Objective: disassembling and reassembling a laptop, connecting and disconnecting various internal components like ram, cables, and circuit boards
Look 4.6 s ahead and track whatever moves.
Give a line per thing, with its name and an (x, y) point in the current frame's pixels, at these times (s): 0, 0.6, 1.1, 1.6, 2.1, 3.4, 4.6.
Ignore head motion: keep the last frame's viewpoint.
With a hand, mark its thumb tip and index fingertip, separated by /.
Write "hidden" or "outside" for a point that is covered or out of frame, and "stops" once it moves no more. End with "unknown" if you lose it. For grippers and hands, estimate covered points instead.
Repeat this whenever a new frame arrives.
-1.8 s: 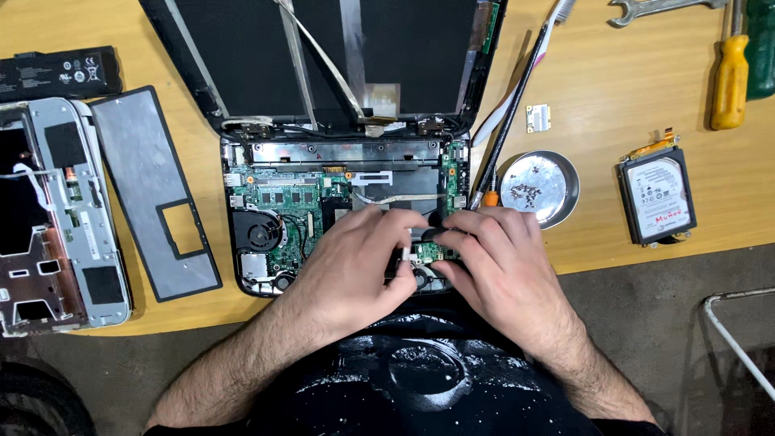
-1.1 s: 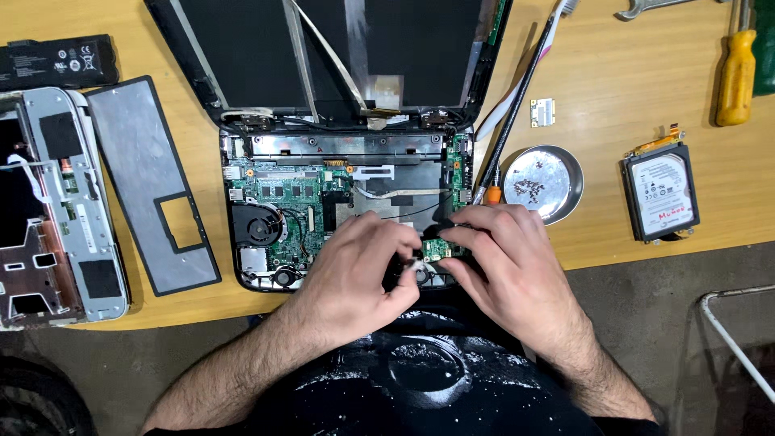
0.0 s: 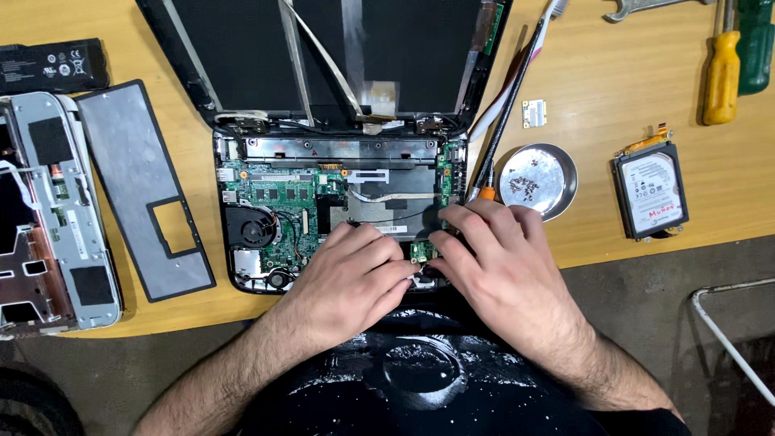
green L-shaped port circuit board: (447, 197) (446, 187) (446, 188) (450, 181) (451, 203) stops
left hand: (413, 282)/(408, 271) (413, 286)/(405, 276) (414, 286)/(407, 275) (415, 269)/(412, 237) (415, 257)/(421, 238) stops
right hand: (433, 257)/(439, 234) (428, 259)/(436, 237) (431, 243)/(438, 241) (429, 255)/(434, 237) (429, 266)/(445, 256) (436, 286)/(431, 258) (444, 258)/(421, 256)

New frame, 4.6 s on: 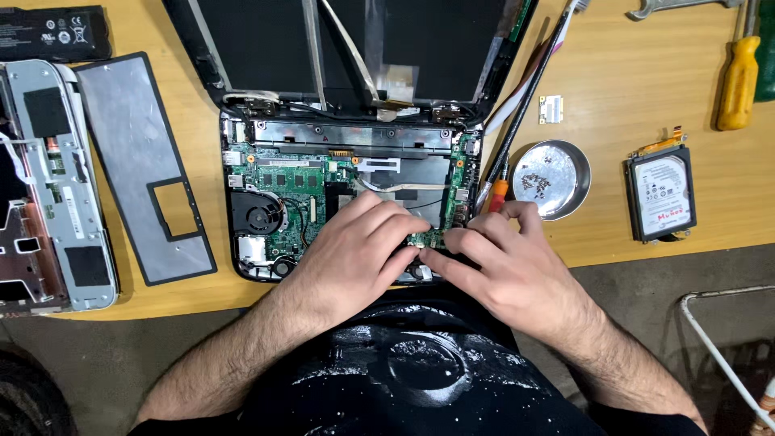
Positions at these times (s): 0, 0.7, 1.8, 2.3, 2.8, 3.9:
left hand: (417, 250)/(425, 224) (423, 256)/(425, 224) (429, 259)/(432, 230) (430, 259)/(436, 229) (429, 248)/(445, 224) (438, 222)/(458, 162)
right hand: (450, 252)/(427, 248) (446, 271)/(443, 273) (449, 274)/(445, 269) (448, 276)/(444, 271) (447, 274)/(447, 268) (446, 266)/(456, 268)

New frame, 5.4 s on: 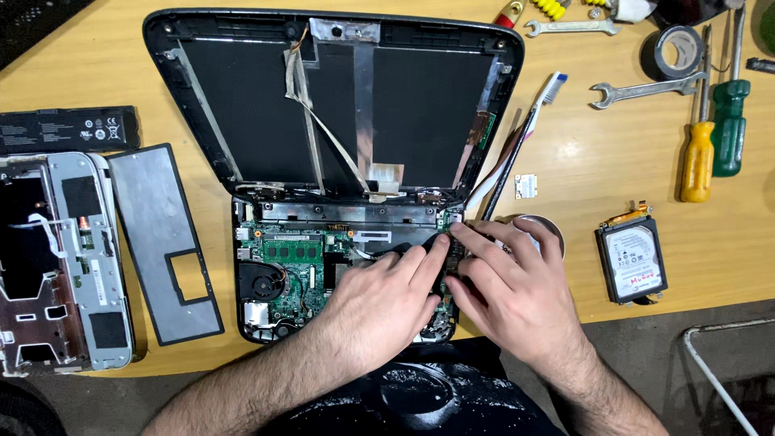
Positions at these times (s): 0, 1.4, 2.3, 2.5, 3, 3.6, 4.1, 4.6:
green L-shaped port circuit board: (451, 252) (448, 264) (446, 256) (446, 257) (446, 256) (444, 271) stops
red and orange screwdriver: hidden hidden hidden hidden hidden (476, 274) (491, 294) (487, 313)
black cable with white connector: hidden hidden hidden hidden hidden (405, 318) (391, 307) (391, 307)
left hand: (439, 298)/(441, 236) (403, 302)/(400, 300) (403, 310)/(399, 300) (401, 304)/(399, 297) (403, 308)/(399, 298) (404, 321)/(395, 316) (400, 368)/(384, 338) (345, 356)/(331, 358)
right hand: (446, 272)/(471, 275) (430, 346)/(432, 310) (422, 313)/(438, 291) (420, 312)/(436, 291) (420, 312)/(437, 286) (469, 314)/(471, 291) (500, 316)/(485, 296) (462, 319)/(474, 320)

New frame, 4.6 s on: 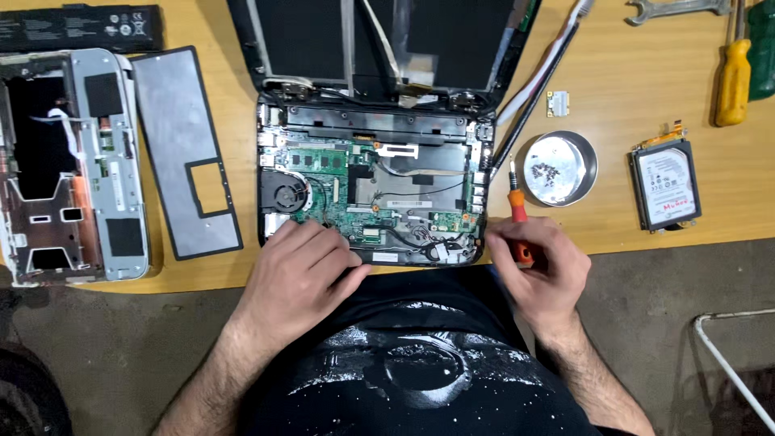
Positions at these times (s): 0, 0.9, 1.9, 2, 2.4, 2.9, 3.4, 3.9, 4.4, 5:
green L-shaped port circuit board: (473, 185) (473, 185) (473, 185) (473, 185) (473, 185) (473, 185) (473, 185) (483, 185) (560, 269) (504, 298)
red and orange screwdriver: (518, 213) (526, 210) (524, 226) (524, 226) (527, 219) (535, 221) (513, 206) stops
black cable with white connector: (409, 240) (409, 240) (409, 247) (410, 249) (420, 242) hidden hidden hidden (448, 248) (424, 258)
left hand: (368, 265)/(353, 267) (373, 247)/(373, 230) (399, 234)/(388, 241) (401, 232)/(387, 239) (419, 237)/(412, 234) (436, 214)/(424, 217) (439, 207)/(427, 218) (432, 218)/(428, 224) (448, 233)/(443, 231) (445, 242)/(447, 240)
right hand: (488, 233)/(502, 231) (501, 228)/(521, 226) (517, 241)/(522, 239) (519, 242)/(524, 235) (526, 239)/(532, 225) (528, 232)/(542, 228) (496, 234)/(504, 217) (481, 235)/(509, 179) (525, 256)/(540, 237) (487, 277)/(502, 275)

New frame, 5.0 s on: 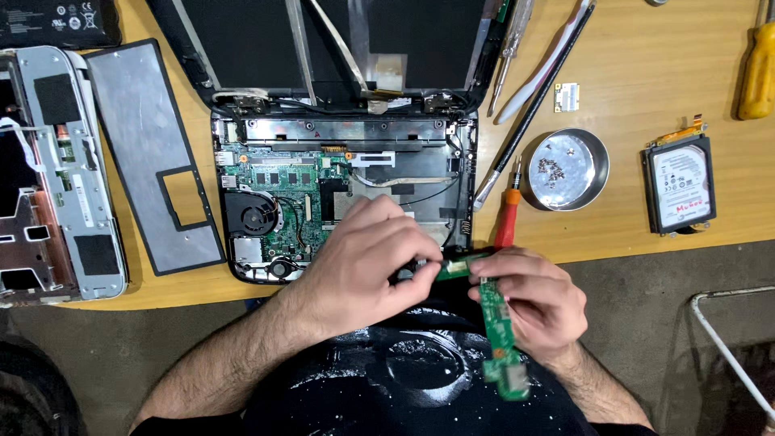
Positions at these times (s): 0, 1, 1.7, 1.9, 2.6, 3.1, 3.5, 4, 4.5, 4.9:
green L-shaped port circuit board: (496, 319) (455, 317) (449, 313) (446, 312) (440, 312) (442, 311) (442, 320) (429, 321) (423, 316) (417, 325)
black cable with white connector: (414, 266) (423, 270) (431, 269) (431, 269) (426, 267) (429, 261) (435, 268) (431, 267) (430, 263) (427, 271)
left hand: (432, 263)/(433, 262) (434, 271)/(417, 259) (436, 270)/(434, 269) (432, 278)/(427, 271) (436, 269)/(417, 266) (433, 270)/(432, 251) (433, 279)/(437, 260) (424, 273)/(428, 279) (423, 267)/(431, 270) (422, 274)/(423, 278)
right hand: (478, 298)/(494, 296) (444, 303)/(471, 299) (458, 291)/(459, 299) (448, 303)/(461, 297) (454, 298)/(461, 302) (447, 286)/(469, 279) (448, 288)/(466, 278) (452, 283)/(453, 275) (454, 280)/(448, 270) (442, 284)/(435, 280)

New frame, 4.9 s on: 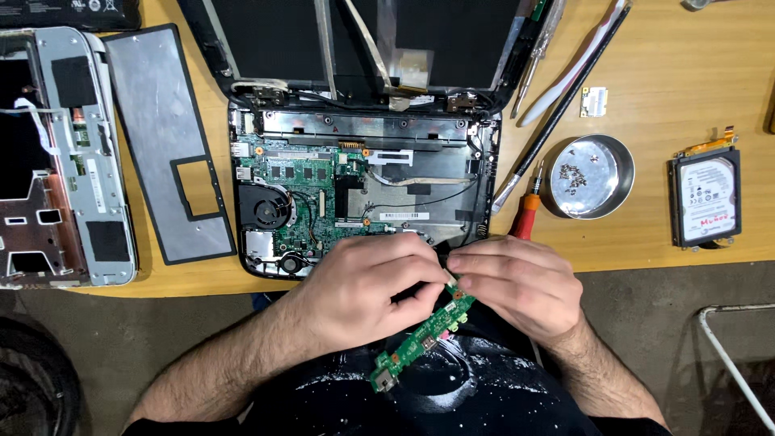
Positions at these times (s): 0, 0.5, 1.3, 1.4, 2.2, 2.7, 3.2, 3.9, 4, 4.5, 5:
green L-shaped port circuit board: (430, 331) (420, 327) (411, 332) (411, 330) (408, 334) (408, 334) (406, 333) (403, 330) (407, 331) (414, 301) (472, 219)
black cable with white connector: (443, 276) (445, 282) (426, 279) (428, 280) (432, 285) (435, 285) (433, 284) (432, 283) (434, 283) (431, 271) hidden
left hand: (437, 278)/(439, 283) (437, 277)/(444, 283) (425, 268)/(438, 269) (426, 269)/(434, 274) (428, 273)/(417, 276) (432, 277)/(422, 281) (434, 282)/(424, 281) (428, 280)/(428, 277) (428, 278)/(421, 275) (422, 307)/(414, 296) (447, 257)/(454, 244)
right hand: (459, 290)/(451, 286) (456, 287)/(455, 286) (459, 292)/(452, 294) (460, 291)/(452, 293) (456, 292)/(447, 297) (454, 292)/(447, 295) (459, 293)/(446, 296) (461, 300)/(450, 292) (463, 299)/(454, 291) (460, 296)/(486, 286) (448, 300)/(473, 273)

